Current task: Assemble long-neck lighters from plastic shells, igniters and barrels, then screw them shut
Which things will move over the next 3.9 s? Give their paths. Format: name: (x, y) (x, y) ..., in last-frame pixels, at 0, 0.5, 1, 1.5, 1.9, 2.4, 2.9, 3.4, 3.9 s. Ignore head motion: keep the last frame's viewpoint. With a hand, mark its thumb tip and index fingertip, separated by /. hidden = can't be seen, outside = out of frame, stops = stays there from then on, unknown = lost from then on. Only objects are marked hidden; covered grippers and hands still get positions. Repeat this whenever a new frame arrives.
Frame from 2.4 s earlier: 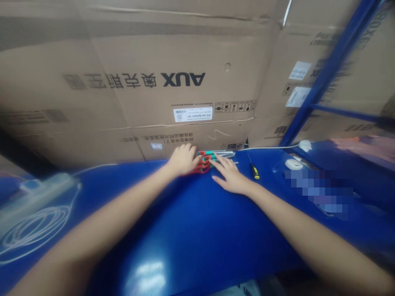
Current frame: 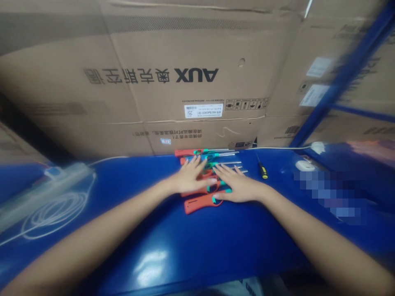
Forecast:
black and yellow screwdriver: (262, 170) (262, 170) (262, 170) (261, 164) (261, 144) (188, 180) (187, 194) (186, 188) (186, 187)
orange long-neck lighter: (213, 200) (212, 203) (217, 213) (220, 207) (218, 208) (210, 211) (203, 215) stops
orange long-neck lighter: (210, 187) (208, 189) (208, 195) (181, 198) stops
red long-neck lighter: hidden (204, 182) (206, 184) (181, 189) stops
left hand: (213, 179)/(205, 158) (195, 164)/(192, 152) (200, 218)/(206, 187) (199, 215)/(209, 197) (202, 216)/(206, 207) (191, 223)/(196, 210) (196, 226)/(198, 217) (196, 226)/(198, 217) (194, 227)/(200, 214)
right hand: (214, 199)/(213, 169) (214, 200)/(208, 174) (214, 205)/(206, 182) (260, 172)/(260, 164) (254, 144)/(252, 141) (187, 178)/(189, 168) (182, 197)/(183, 187) (184, 188)/(188, 182) (187, 188)/(186, 181)

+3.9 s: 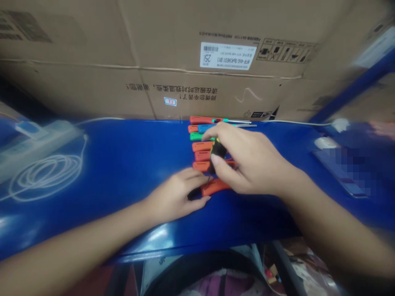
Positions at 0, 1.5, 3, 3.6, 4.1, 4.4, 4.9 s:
black and yellow screwdriver: (217, 154) (217, 158) (222, 163) (220, 165) (218, 169) (217, 164) (217, 164)
left hand: (209, 197)/(215, 185) (208, 197)/(211, 186) (209, 197)/(209, 190) stops
right hand: (211, 155)/(207, 147) (208, 163)/(204, 148) (209, 162)/(203, 153) (213, 162)/(201, 152) (213, 166)/(199, 150) (212, 166)/(198, 142) (211, 166)/(200, 144)

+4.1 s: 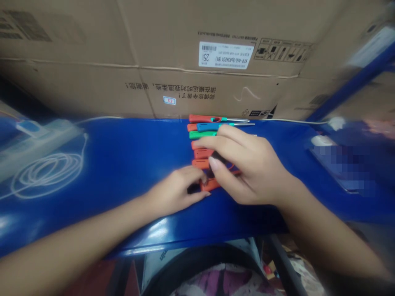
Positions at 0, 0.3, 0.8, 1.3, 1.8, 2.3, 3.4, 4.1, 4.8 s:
black and yellow screwdriver: (214, 160) (213, 155) (213, 156) (212, 157) (216, 159) (218, 155) (244, 144) (243, 138) (225, 137)
orange long-neck lighter: (216, 183) (216, 183) (216, 183) (215, 183) (217, 182) (219, 182) (230, 180) stops
orange long-neck lighter: (201, 164) (201, 164) (201, 164) (201, 164) (201, 164) (201, 164) (201, 164) (201, 164) (222, 165)
left hand: (208, 193)/(207, 186) (208, 192)/(207, 186) (208, 192)/(206, 187) (208, 193)/(206, 187) (208, 193)/(206, 187) (208, 193)/(206, 188) (208, 184)/(204, 186) (180, 161)/(174, 162) (197, 172)/(200, 162)
right hand: (211, 161)/(197, 146) (210, 161)/(197, 138) (209, 162)/(199, 140) (209, 164)/(200, 145) (212, 167)/(201, 151) (216, 164)/(208, 151) (232, 147)/(236, 150) (233, 134)/(234, 129) (217, 137)/(220, 115)

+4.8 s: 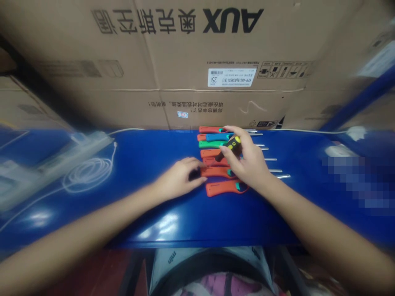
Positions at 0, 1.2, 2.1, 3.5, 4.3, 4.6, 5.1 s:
black and yellow screwdriver: (229, 148) (217, 147) (214, 149) (215, 148) (215, 146) stops
orange long-neck lighter: (225, 172) (216, 170) stops
right hand: (221, 148)/(224, 129) (209, 146)/(210, 146) (208, 147)/(204, 141) (211, 147)/(207, 140) (211, 145)/(204, 133) (211, 145)/(204, 130) (209, 148)/(204, 140)

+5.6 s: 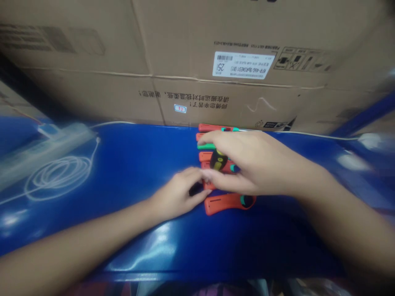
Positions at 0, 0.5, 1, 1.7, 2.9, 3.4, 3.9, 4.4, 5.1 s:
black and yellow screwdriver: (217, 160) (217, 159) (218, 159) (217, 158) (220, 161) (236, 147) (231, 147) (235, 141) (222, 140)
orange long-neck lighter: (213, 186) (214, 186) (216, 185) (213, 186) (214, 184) (233, 182) (235, 182) stops
left hand: (209, 191)/(210, 186) (209, 191)/(211, 186) (210, 190)/(213, 184) (210, 191)/(211, 186) (209, 191)/(210, 186) (208, 190)/(209, 186) (208, 184)/(203, 185) (189, 166)/(184, 168) (183, 164)/(179, 165)
right hand: (208, 166)/(204, 151) (209, 164)/(210, 155) (208, 163)/(211, 157) (211, 161)/(211, 151) (215, 164)/(216, 158) (227, 151)/(227, 148) (230, 151)/(232, 153) (234, 142)/(232, 142) (221, 139)/(218, 135)

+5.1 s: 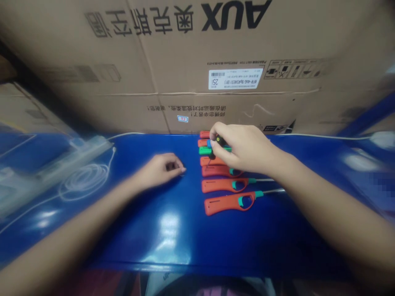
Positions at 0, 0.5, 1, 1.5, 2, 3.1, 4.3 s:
black and yellow screwdriver: (217, 146) (213, 144) (205, 142) (206, 143) (203, 142) (209, 146) (208, 151)
orange long-neck lighter: (241, 201) (241, 201) (241, 201) (241, 201) (241, 201) (241, 201) (245, 214)
orange long-neck lighter: (235, 185) (235, 185) (235, 185) (235, 185) (235, 185) (235, 185) (238, 195)
red long-neck lighter: (229, 171) (229, 171) (229, 171) (229, 171) (229, 171) (228, 175) (228, 181)
left hand: (186, 168)/(183, 169) (207, 173)/(212, 166) (190, 179)/(198, 171) (190, 173)/(193, 174) (184, 171)/(186, 172) (208, 180)/(210, 173) (214, 227)/(215, 174)
right hand: (215, 145)/(213, 141) (205, 143)/(209, 142) (198, 142)/(200, 140) (199, 141)/(202, 139) (198, 147)/(198, 141) (202, 149)/(204, 146) (200, 155)/(204, 151)

